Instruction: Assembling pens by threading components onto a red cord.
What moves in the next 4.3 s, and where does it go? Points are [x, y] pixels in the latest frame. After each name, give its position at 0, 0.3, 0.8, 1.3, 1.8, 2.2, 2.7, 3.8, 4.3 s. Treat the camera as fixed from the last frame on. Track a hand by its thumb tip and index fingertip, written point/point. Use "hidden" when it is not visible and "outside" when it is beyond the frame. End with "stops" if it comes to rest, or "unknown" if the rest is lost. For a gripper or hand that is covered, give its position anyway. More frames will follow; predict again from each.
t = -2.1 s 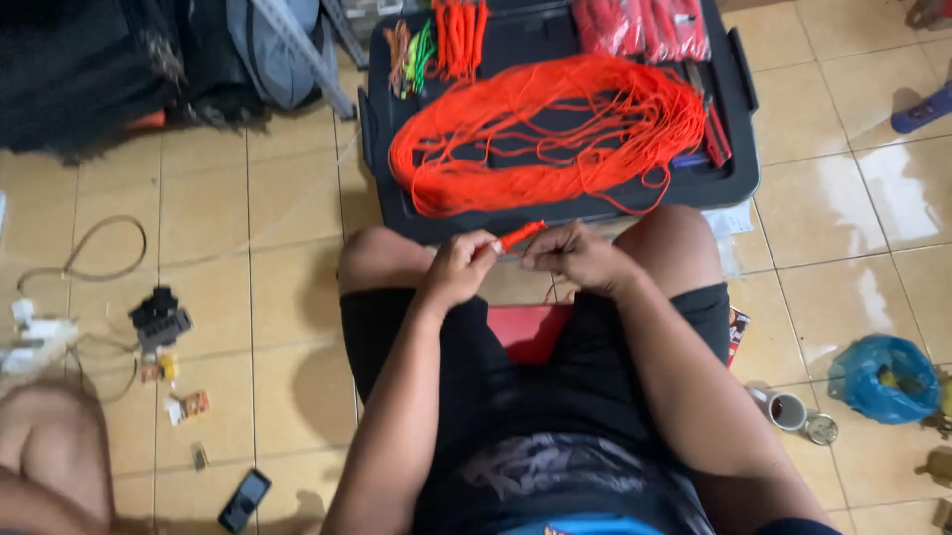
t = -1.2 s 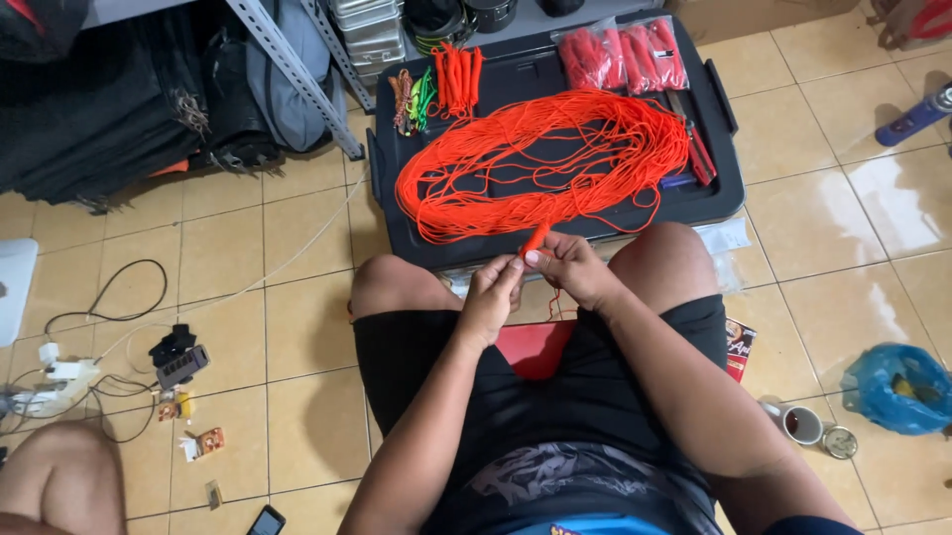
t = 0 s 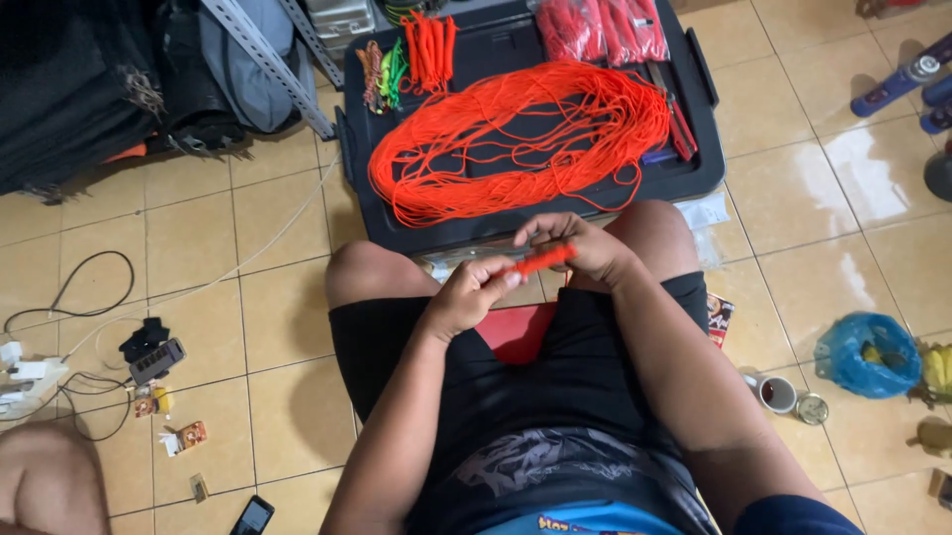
wrapped orange-red cord bundle: [537, 262] [525, 229] [522, 240] [525, 226] [505, 222] [536, 292] [497, 228] [508, 228] [510, 234]
left hand: [521, 272]/[526, 281] [509, 246]/[518, 258] [495, 230]/[515, 226] [514, 244]/[528, 250] [493, 236]/[503, 244] [512, 292]/[516, 300] [486, 242]/[486, 244] [502, 244]/[508, 247] [505, 247]/[512, 254]
right hand: [531, 255]/[517, 242] [512, 250]/[503, 233] [518, 236]/[533, 244] [508, 243]/[513, 243] [510, 251]/[510, 259] [520, 261]/[522, 261] [501, 268]/[498, 274] [494, 238]/[493, 234] [492, 238]/[494, 242]

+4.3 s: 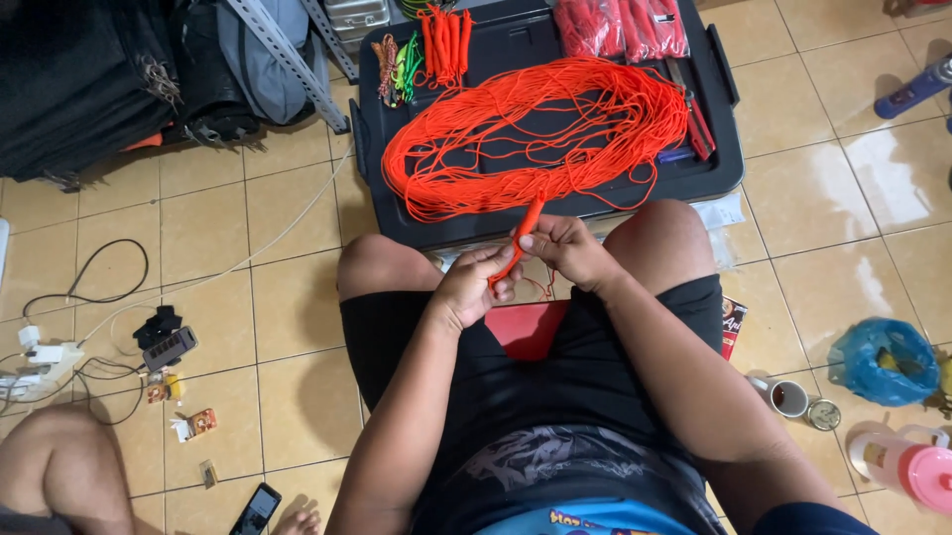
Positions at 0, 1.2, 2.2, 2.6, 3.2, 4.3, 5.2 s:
wrapped orange-red cord bundle: [522, 235] [545, 277] [521, 223] [527, 222] [523, 231] [511, 229] [518, 242]
left hand: [517, 247]/[524, 255] [515, 281]/[530, 280] [497, 235]/[503, 222] [507, 239]/[511, 226] [493, 229]/[501, 217] [493, 242]/[494, 244] [494, 253]/[499, 254]
right hand: [504, 238]/[506, 243] [532, 269]/[533, 269] [506, 243]/[512, 241] [515, 228]/[523, 234] [517, 236]/[521, 241] [518, 264]/[518, 266] [515, 281]/[515, 279]

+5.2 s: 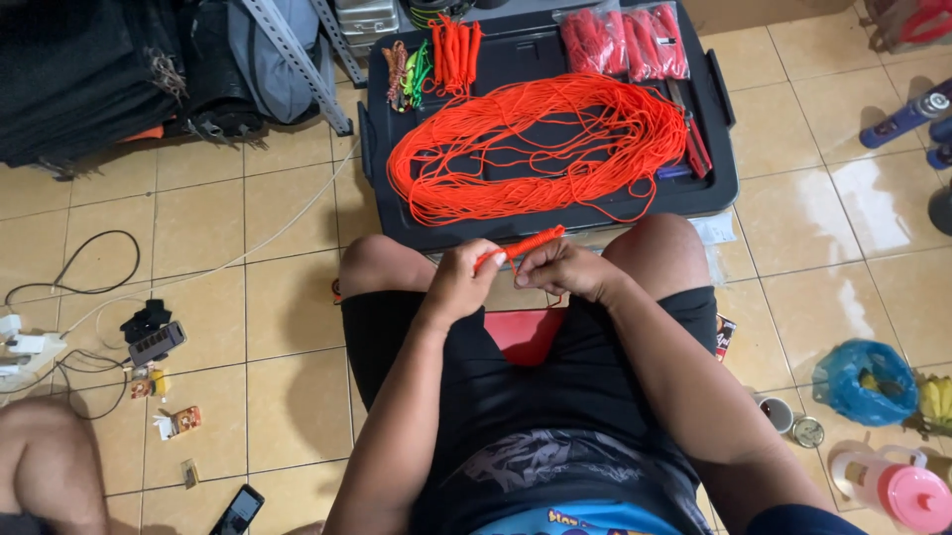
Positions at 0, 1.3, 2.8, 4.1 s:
wrapped orange-red cord bundle: [524, 245] [531, 231] [513, 255] [559, 305]
left hand: [500, 255]/[504, 256] [520, 239]/[534, 256] [499, 260]/[501, 265] [523, 296]/[529, 309]
right hand: [519, 284]/[518, 282] [520, 240]/[521, 240] [522, 264]/[517, 259] [532, 275]/[531, 272]

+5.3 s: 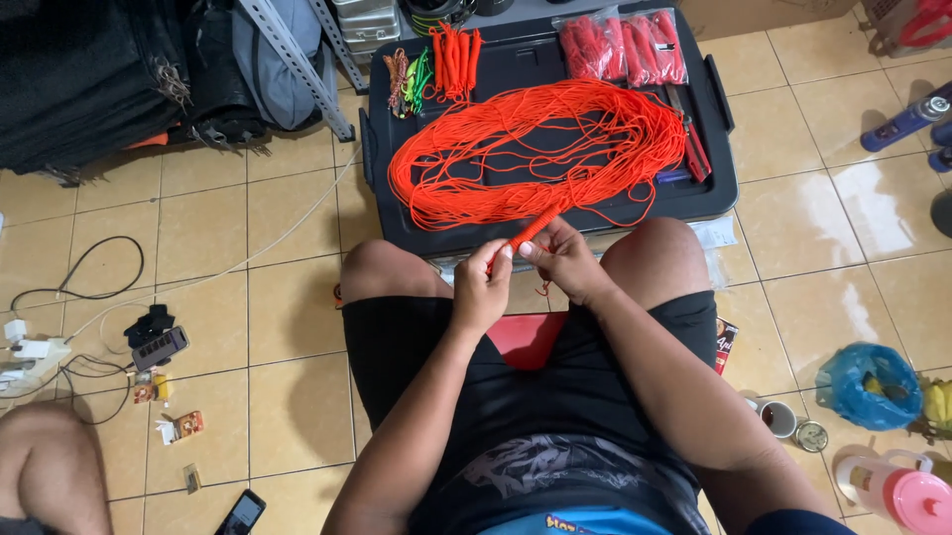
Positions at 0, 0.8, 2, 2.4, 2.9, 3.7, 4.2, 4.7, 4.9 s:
wrapped orange-red cord bundle: [527, 233] [530, 232] [535, 227] [525, 231] [529, 290] [527, 281] [536, 234] [538, 239] [544, 236]
left hand: [506, 249]/[514, 241] [505, 246]/[513, 242] [514, 248]/[515, 254] [502, 240]/[508, 245] [507, 279]/[511, 280] [505, 270]/[505, 275] [506, 246]/[512, 245] [499, 229]/[528, 253] [520, 252]/[525, 252]
right hand: [519, 246]/[524, 232] [513, 263]/[515, 242] [509, 245]/[518, 253] [510, 243]/[517, 255] [524, 263]/[520, 260] [521, 268]/[519, 267] [511, 252]/[523, 257] [510, 257]/[507, 247] [516, 258]/[511, 243]

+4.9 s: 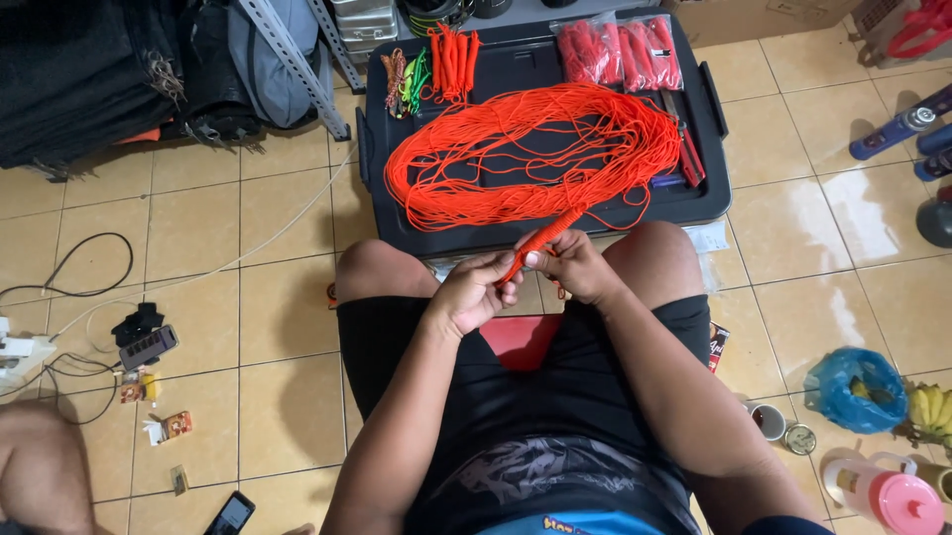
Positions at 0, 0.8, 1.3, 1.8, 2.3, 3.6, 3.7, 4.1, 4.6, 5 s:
wrapped orange-red cord bundle: [541, 238] [517, 279] [534, 243] [533, 291] [550, 280] [531, 214] [529, 218] [555, 256] [546, 184] [524, 167]
left hand: [517, 253]/[522, 254] [503, 279]/[506, 273] [499, 258]/[504, 253] [510, 288]/[513, 283] [513, 275]/[521, 251] [495, 237]/[499, 221] [494, 237]/[497, 224] [525, 259]/[529, 250] [513, 191]/[517, 177] [489, 182]/[494, 170]
right hand: [513, 259]/[508, 244] [520, 274]/[517, 273] [515, 272]/[515, 277] [522, 276]/[522, 273] [524, 289]/[526, 294] [512, 260]/[507, 254] [512, 264]/[509, 260] [537, 240]/[539, 242] [531, 209]/[531, 213] [532, 218]/[529, 194]

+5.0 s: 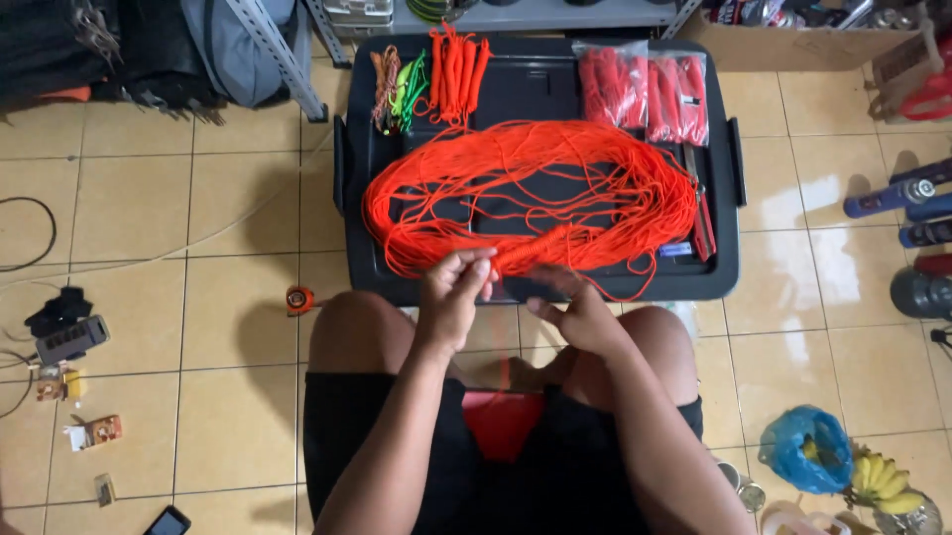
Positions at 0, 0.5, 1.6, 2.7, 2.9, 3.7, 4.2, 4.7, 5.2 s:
wrapped orange-red cord bundle: [528, 250] [542, 235] [510, 327] [575, 334] [572, 328] [548, 401] [529, 329] [542, 406] [541, 323]
left hand: [485, 262]/[493, 248] [497, 252]/[506, 241] [552, 265]/[538, 260] [522, 341]/[524, 336] [520, 343]/[522, 337] [511, 389]/[518, 389] [490, 328]/[489, 318] [511, 395]/[518, 391] [491, 336]/[499, 322]
right hand: [529, 307]/[530, 277] [512, 251]/[515, 271] [506, 311]/[525, 319] [525, 355]/[536, 362] [531, 343]/[539, 352] [528, 351]/[530, 344] [505, 386]/[506, 391] [528, 365]/[524, 360] [522, 367]/[522, 365]

